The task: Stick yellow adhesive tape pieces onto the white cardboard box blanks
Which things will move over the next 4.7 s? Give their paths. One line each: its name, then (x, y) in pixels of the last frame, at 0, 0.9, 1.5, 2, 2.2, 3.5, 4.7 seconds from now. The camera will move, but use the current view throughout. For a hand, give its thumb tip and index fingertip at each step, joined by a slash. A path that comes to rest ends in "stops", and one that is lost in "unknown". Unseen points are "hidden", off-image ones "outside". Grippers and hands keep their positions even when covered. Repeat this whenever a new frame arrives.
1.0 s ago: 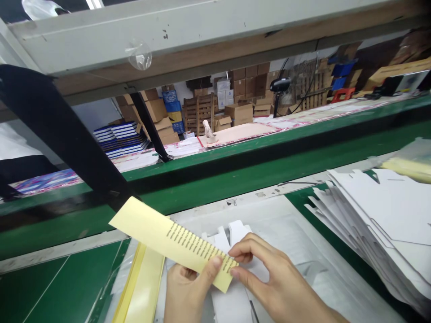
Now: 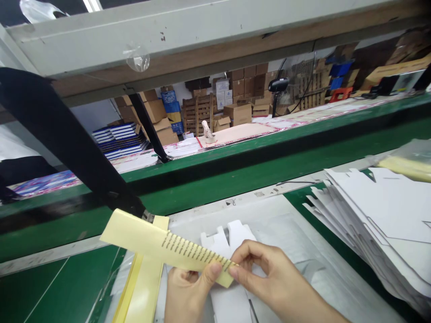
yellow sticker backing strip: (168, 247) (213, 263) (216, 273) (215, 270) (217, 269) (223, 273) (205, 273)
white cardboard box blank: (233, 274) (233, 274) (233, 274) (233, 274) (233, 274) (233, 274) (245, 281)
left hand: (223, 261)/(221, 261) (215, 258)/(224, 256) (226, 262)/(227, 275) (217, 254)/(221, 271) (219, 252)/(226, 258) (226, 259)/(231, 251) (193, 234)/(199, 235)
right hand: (231, 264)/(233, 272) (227, 281)/(230, 281) (231, 265)/(234, 276) (243, 235)/(249, 247) (246, 219)/(252, 233) (242, 229)/(244, 237) (243, 253)/(242, 250)

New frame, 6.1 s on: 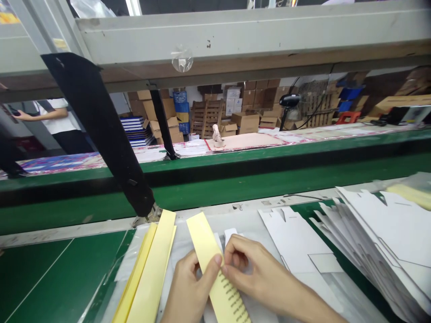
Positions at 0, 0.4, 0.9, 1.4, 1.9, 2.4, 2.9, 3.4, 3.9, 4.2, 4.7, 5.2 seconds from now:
yellow sticker backing strip: (217, 269) (219, 270) (222, 273) (223, 276) (223, 278) (210, 276) (209, 273) (197, 272) (213, 271) (218, 262) (222, 264) (215, 272)
white cardboard box blank: (255, 303) (255, 303) (255, 303) (255, 303) (255, 303) (243, 284) (264, 280) (301, 253) stops
left hand: (223, 254)/(222, 265) (224, 258)/(224, 270) (228, 260)/(227, 266) (228, 260)/(227, 264) (227, 259)/(227, 257) (208, 242)/(213, 252) (204, 241)/(208, 249) (204, 248)/(203, 260) (214, 246)/(216, 258) (216, 247)/(192, 222) (227, 268)/(218, 236) (218, 255)/(207, 235)
right hand: (227, 267)/(230, 272) (246, 223)/(257, 239) (238, 232)/(247, 246) (239, 234)/(245, 248) (237, 237)/(240, 239) (239, 243)/(238, 237) (262, 220)/(255, 219) (268, 231)/(264, 218) (240, 248)/(236, 244) (220, 268)/(219, 261) (232, 246)/(236, 256) (243, 229)/(244, 241)

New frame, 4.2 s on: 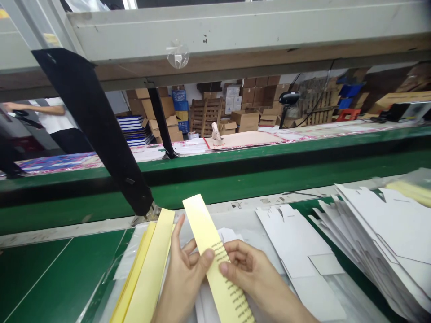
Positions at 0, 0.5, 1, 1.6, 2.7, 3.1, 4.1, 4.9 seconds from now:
yellow sticker backing strip: (215, 260) (220, 262) (213, 269) (213, 270) (212, 268) (206, 259) (214, 258) (212, 268)
white cardboard box blank: (248, 292) (248, 292) (248, 292) (248, 292) (247, 280) (298, 252) (294, 249) (294, 249)
left hand: (214, 245)/(190, 220) (225, 265)/(216, 234) (216, 253)/(205, 233) (217, 253)/(206, 233) (217, 252)/(208, 233) (208, 242)/(201, 223) (220, 261)/(217, 237) (217, 258)/(208, 234)
right hand: (218, 266)/(217, 259) (230, 244)/(233, 254) (241, 227)/(243, 238) (238, 233)/(244, 248) (237, 242)/(236, 234) (296, 206)/(293, 197) (225, 253)/(228, 257) (230, 234)/(232, 245)

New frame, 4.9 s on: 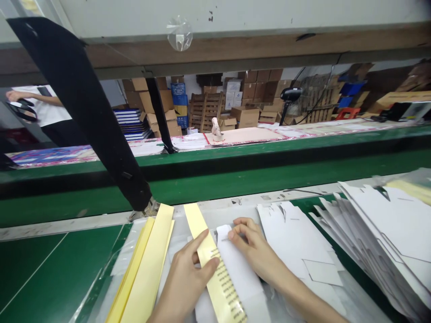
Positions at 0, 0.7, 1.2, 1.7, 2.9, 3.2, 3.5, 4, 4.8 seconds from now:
yellow sticker backing strip: (213, 265) (214, 265) (215, 265) (204, 259) (214, 259) (209, 263) (210, 264) stops
white cardboard box blank: (241, 278) (241, 278) (241, 278) (243, 274) (296, 246) stops
left hand: (218, 255)/(208, 231) (217, 255)/(209, 231) (218, 255)/(210, 231) (209, 238)/(199, 221) (226, 271)/(220, 235) (219, 262)/(212, 233) (218, 265)/(211, 235) (217, 267)/(212, 236) (217, 269)/(212, 236)
right hand: (231, 231)/(233, 242) (233, 231)/(233, 241) (227, 232)/(229, 230) (235, 239)/(234, 231) (227, 249)/(229, 257) (239, 228)/(243, 239) (234, 229)/(238, 241) (232, 230)/(235, 242) (231, 231)/(232, 242)

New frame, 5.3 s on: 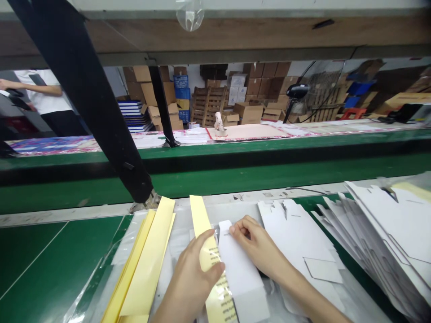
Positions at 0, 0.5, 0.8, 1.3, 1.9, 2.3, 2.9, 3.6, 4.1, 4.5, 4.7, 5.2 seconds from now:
yellow sticker backing strip: (212, 260) (210, 260) (211, 259) (202, 250) (213, 247) (212, 249) (209, 253) (208, 254) (210, 255) (207, 247) (207, 248) (215, 250)
white cardboard box blank: (241, 273) (241, 273) (241, 273) (251, 264) (312, 245) (312, 245) (312, 245) (312, 245) (312, 245) (312, 245) (312, 245) hidden
white cardboard box blank: hidden hidden hidden hidden (246, 274) (246, 274) (246, 274) (246, 274) (246, 274) (244, 271) (255, 264) (310, 244)
left hand: (217, 262)/(214, 231) (220, 261)/(214, 231) (221, 260)/(214, 230) (211, 237)/(202, 215) (231, 262)/(213, 221) (225, 262)/(213, 223) (218, 259)/(209, 224) (219, 258)/(210, 225) (223, 258)/(211, 225) (222, 248)/(207, 216) (224, 248)/(206, 215) (233, 262)/(217, 221)
right hand: (234, 225)/(236, 238) (236, 228)/(237, 232) (230, 227)/(235, 228) (253, 219)/(250, 214) (230, 235)/(229, 241) (235, 231)/(236, 240) (235, 224)/(238, 236) (237, 227)/(237, 232) (235, 226)/(236, 230) (235, 237)/(236, 228) (255, 217)/(250, 213) (248, 227)/(243, 233)

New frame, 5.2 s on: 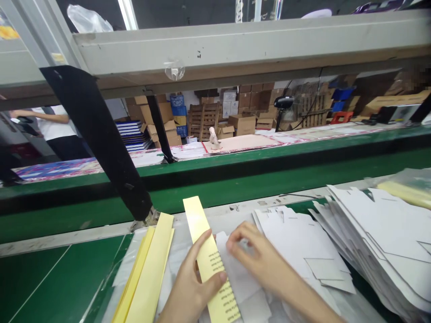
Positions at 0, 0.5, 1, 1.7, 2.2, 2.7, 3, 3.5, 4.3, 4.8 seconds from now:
yellow sticker backing strip: (209, 260) (209, 261) (206, 264) (207, 264) (207, 264) (207, 266) (205, 265) (200, 252) (203, 250) (205, 257)
white cardboard box blank: (240, 280) (240, 280) (240, 280) (240, 280) (240, 280) (240, 280) (237, 279) (289, 246) stops
left hand: (225, 270)/(211, 233) (221, 271)/(209, 235) (214, 271)/(207, 236) (215, 270)/(207, 236) (214, 270)/(207, 236) (214, 272)/(206, 238) (215, 269)/(206, 236) (210, 250)/(198, 226) (215, 263)/(206, 232) (213, 267)/(207, 237)
right hand: (238, 236)/(234, 241) (224, 248)/(224, 256) (231, 236)/(231, 244) (229, 237)/(229, 245) (231, 238)/(230, 247) (226, 237)/(232, 232) (228, 239)/(231, 240) (286, 196)/(286, 195) (225, 235)/(226, 247) (229, 237)/(234, 249)

